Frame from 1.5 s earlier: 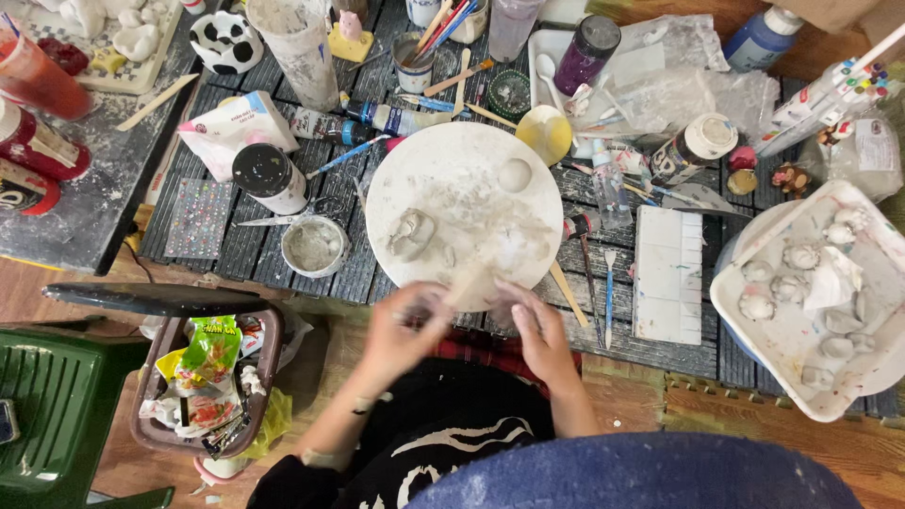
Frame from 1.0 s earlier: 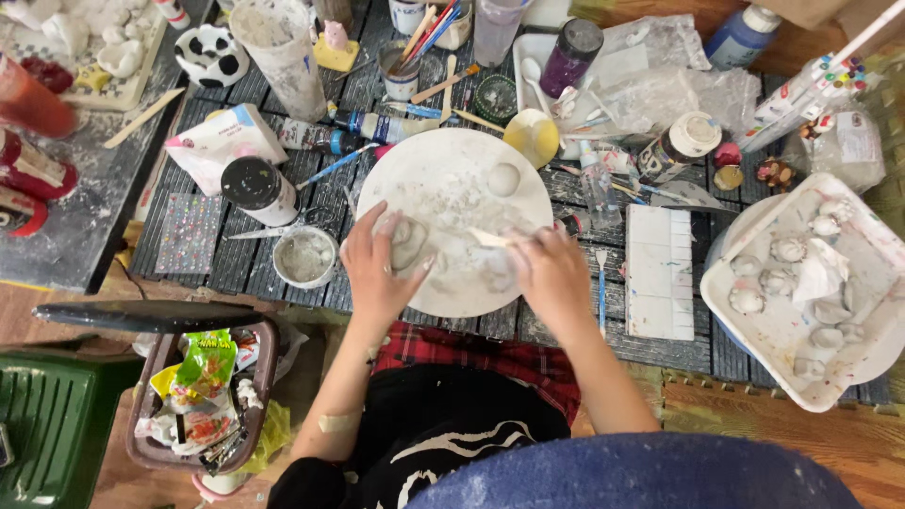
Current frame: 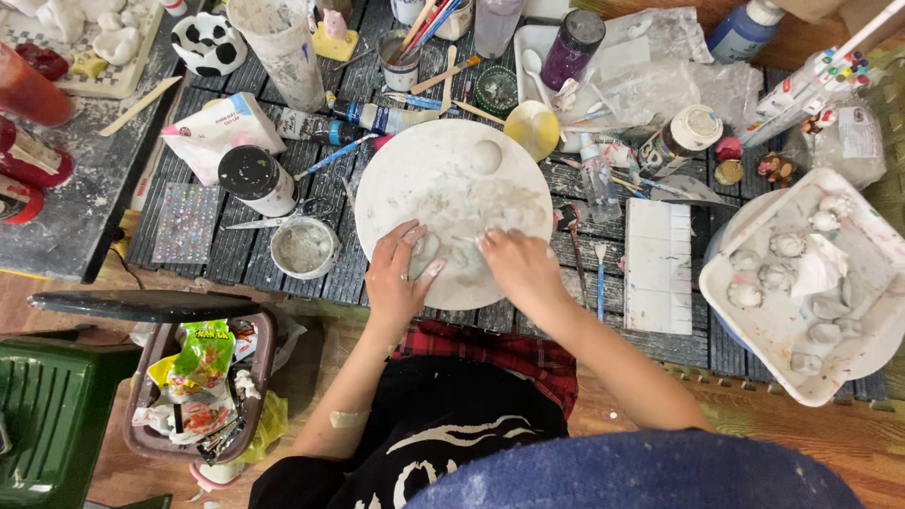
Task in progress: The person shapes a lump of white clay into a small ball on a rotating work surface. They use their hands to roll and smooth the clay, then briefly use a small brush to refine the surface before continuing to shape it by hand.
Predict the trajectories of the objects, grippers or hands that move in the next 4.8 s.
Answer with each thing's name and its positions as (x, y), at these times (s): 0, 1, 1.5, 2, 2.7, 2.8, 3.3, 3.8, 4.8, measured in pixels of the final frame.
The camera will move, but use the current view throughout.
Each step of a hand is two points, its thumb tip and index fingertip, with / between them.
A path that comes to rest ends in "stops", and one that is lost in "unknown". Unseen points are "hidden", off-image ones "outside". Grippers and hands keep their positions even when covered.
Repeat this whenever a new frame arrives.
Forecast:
wooden sculpting tool: (471, 242) (496, 193) (502, 250) (485, 264) (458, 286) (454, 289) (529, 199) (503, 254) (452, 265)
left hand: (443, 260)/(422, 229) (440, 263)/(421, 228) (435, 262)/(421, 231) (434, 266)/(421, 234) (421, 259)/(418, 233) (420, 258)/(417, 232) (418, 260)/(417, 234) (424, 267)/(410, 232) (440, 272)/(423, 239)
right hand: (500, 251)/(490, 239) (519, 213)/(498, 192) (518, 258)/(510, 246) (520, 220)/(522, 210) (489, 277)/(488, 264) (474, 292)/(465, 279) (539, 209)/(542, 207) (500, 261)/(497, 249) (454, 276)/(448, 254)

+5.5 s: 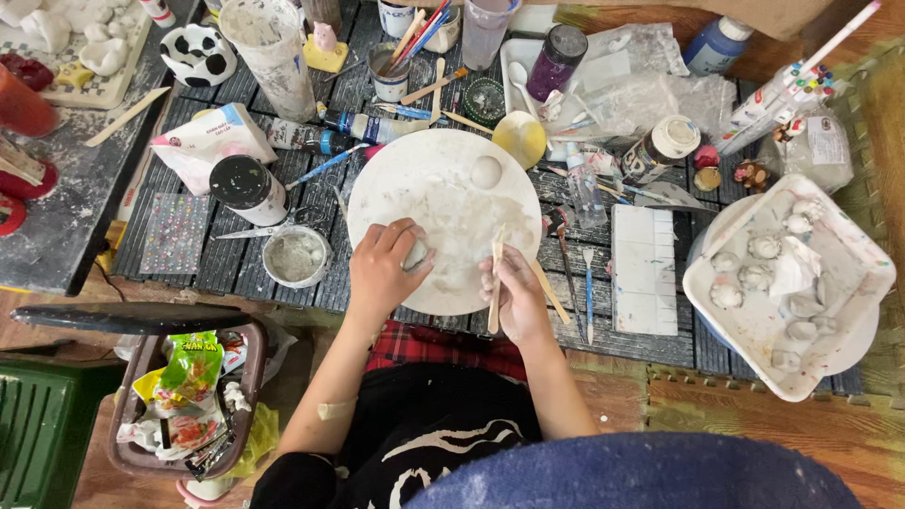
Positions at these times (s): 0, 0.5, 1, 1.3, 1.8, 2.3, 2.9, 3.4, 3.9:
rough clay lump: (413, 253) (404, 249) (404, 249) (404, 249) (404, 249) (410, 247) (415, 255) (454, 271) (447, 275)
wooden sculpting tool: (496, 281) (502, 283) (505, 293) (513, 290) (503, 292) (498, 306) (497, 302) (497, 305) (471, 268)
left hand: (429, 252)/(418, 234) (491, 319)/(480, 273) (471, 302)/(473, 289) (463, 289)/(465, 268) (473, 297)/(479, 281) (403, 258)/(403, 249) (403, 253)/(400, 239) (447, 280)/(435, 269) (451, 294)/(426, 265)
right hand: (501, 263)/(492, 246) (510, 271)/(503, 251) (505, 289)/(503, 267) (520, 289)/(515, 268) (501, 301)/(499, 283) (504, 296)/(502, 273) (505, 292)/(498, 273) (507, 293)/(501, 274) (471, 278)/(471, 262)

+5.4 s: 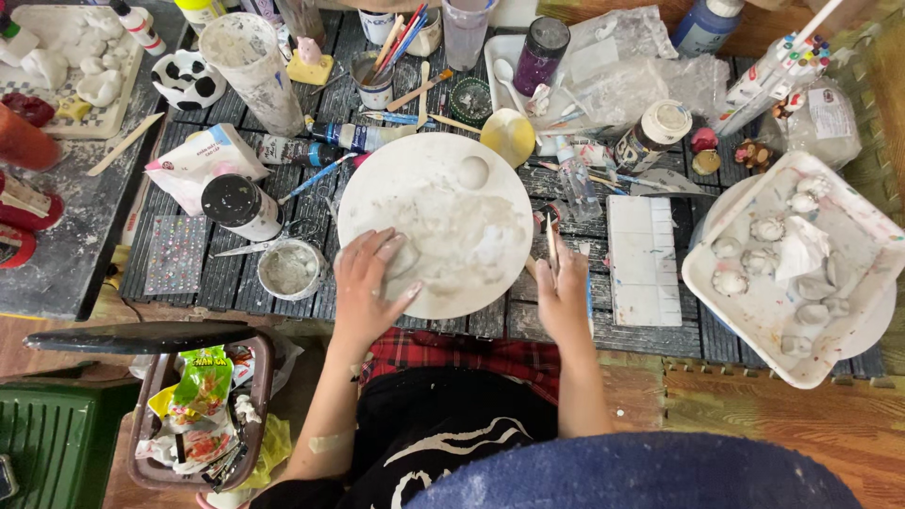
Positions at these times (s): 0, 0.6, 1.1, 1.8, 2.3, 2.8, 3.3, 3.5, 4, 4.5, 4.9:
smooth clay ball: (471, 173) (471, 173) (488, 283) (463, 283) (492, 279) (487, 291) (487, 295) (485, 294) (485, 292) (478, 273) (475, 272)
rough clay lump: (400, 257) (391, 192) stops
wooden sculpting tool: (552, 245) (559, 251) (569, 261) stops
left hand: (418, 277)/(399, 240) (424, 280)/(423, 253) (417, 297)/(429, 275) (436, 263)/(467, 247) (446, 273)/(500, 273) (462, 288)/(486, 271) (497, 310)/(484, 272) (490, 308)/(482, 273) (492, 317)/(459, 274) (464, 307)/(454, 264) (466, 300)/(456, 270)
right hand: (542, 262)/(554, 234) (499, 245)/(527, 197) (467, 307)/(492, 262) (464, 307)/(478, 258) (494, 298)/(501, 255) (479, 310)/(479, 272) (489, 300)/(489, 264) (490, 312)/(487, 258) (463, 307)/(489, 247) (464, 299)/(488, 242) (468, 293)/(477, 253)

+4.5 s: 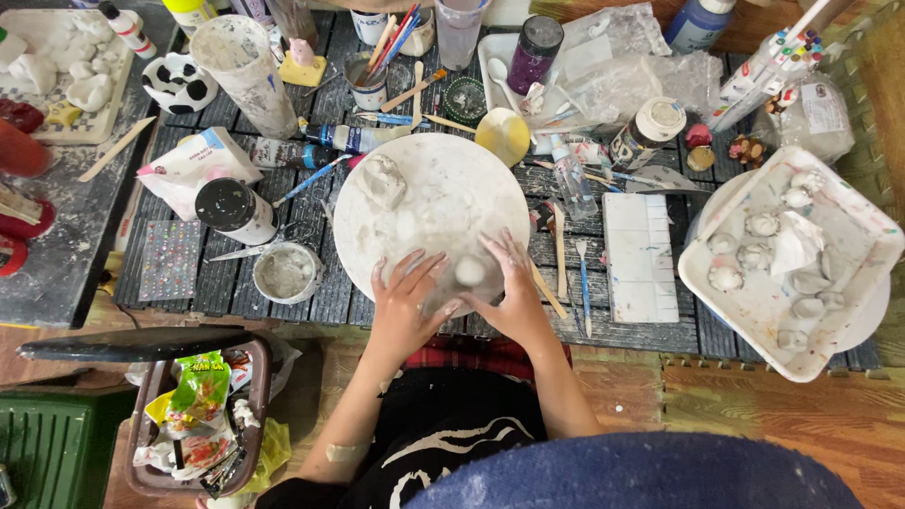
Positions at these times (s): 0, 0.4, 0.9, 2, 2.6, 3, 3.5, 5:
smooth clay ball: (471, 270) (468, 269) (468, 263) (472, 265) (484, 253) (476, 260) (458, 275) (434, 278)
left hand: (458, 305)/(447, 262) (459, 297)/(449, 267) (414, 271)/(411, 251) (422, 276)/(416, 255) (468, 264)/(461, 216) (450, 277)/(410, 225) (465, 295)/(456, 248) (442, 307)/(431, 250)
right hand: (458, 296)/(480, 238) (462, 290)/(470, 250) (444, 252)/(444, 224) (456, 255)/(467, 223) (547, 233)/(528, 194) (547, 251)/(553, 214) (482, 278)/(488, 246) (493, 282)/(487, 252)

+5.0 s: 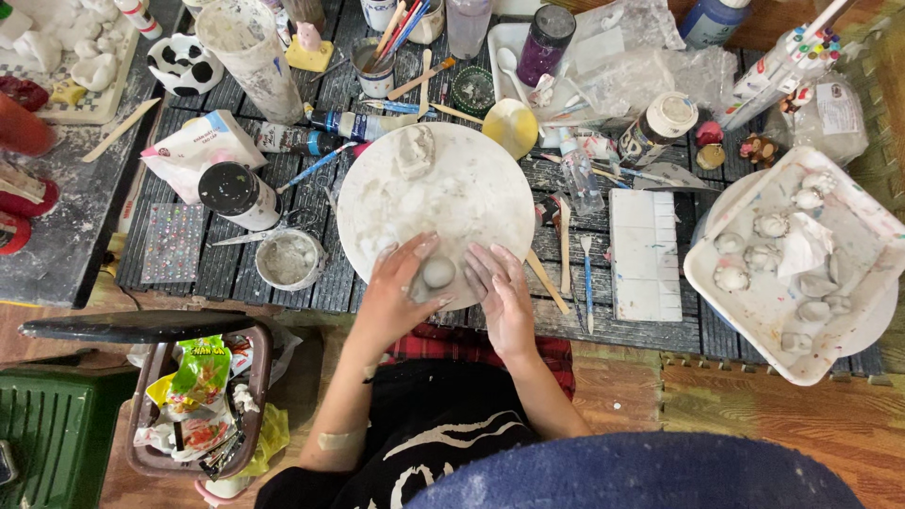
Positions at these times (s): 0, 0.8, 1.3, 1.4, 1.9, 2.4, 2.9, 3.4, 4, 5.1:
smooth clay ball: (438, 271) (471, 259) (471, 255) (471, 255) (473, 254) (469, 258) (464, 266) hidden hidden (438, 270)
left hand: (446, 301)/(436, 243) (470, 293)/(483, 232) (444, 297)/(431, 232) (448, 296)/(433, 231) (449, 301)/(432, 230) (449, 300)/(430, 231) (478, 295)/(469, 251) (481, 271)/(470, 232) (474, 262)/(458, 237) (443, 298)/(411, 240)
right hand: (498, 277)/(492, 246) (515, 229)/(511, 210) (458, 270)/(460, 237) (457, 274)/(461, 241) (453, 270)/(473, 226) (455, 279)/(490, 218) (506, 261)/(509, 228) (499, 295)/(499, 244) (495, 292)/(491, 254) (452, 294)/(461, 250)

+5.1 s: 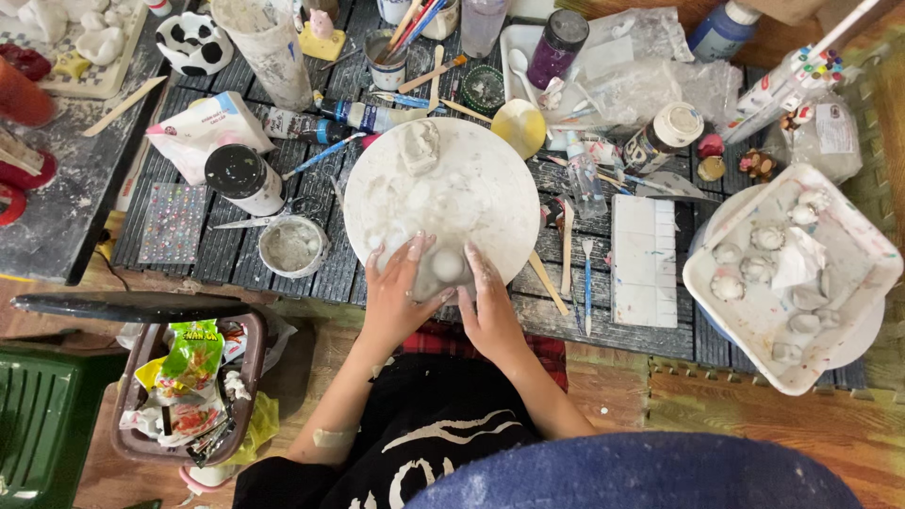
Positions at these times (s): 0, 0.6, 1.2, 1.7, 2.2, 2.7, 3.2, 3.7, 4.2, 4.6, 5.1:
smooth clay ball: (447, 264) (479, 262) (479, 276) (488, 280) (473, 268) (472, 274) (468, 276) (473, 276) (474, 268) (479, 274) (472, 266)
left hand: (449, 293)/(421, 233) (455, 308)/(441, 239) (483, 292)/(477, 256) (485, 301)/(484, 260) (476, 289)/(472, 249) (475, 287)/(476, 256) (478, 288)/(472, 255) (476, 292)/(465, 249) (475, 291)/(463, 250) (466, 295)/(475, 271) (466, 286)/(471, 257)
right hand: (458, 289)/(470, 246) (475, 279)/(485, 245) (471, 292)/(483, 250) (483, 289)/(512, 227) (471, 284)/(479, 248) (493, 268)/(479, 254) (477, 287)/(481, 249) (473, 285)/(481, 248) (465, 284)/(473, 247) (458, 288)/(458, 251) (453, 278)/(453, 248)

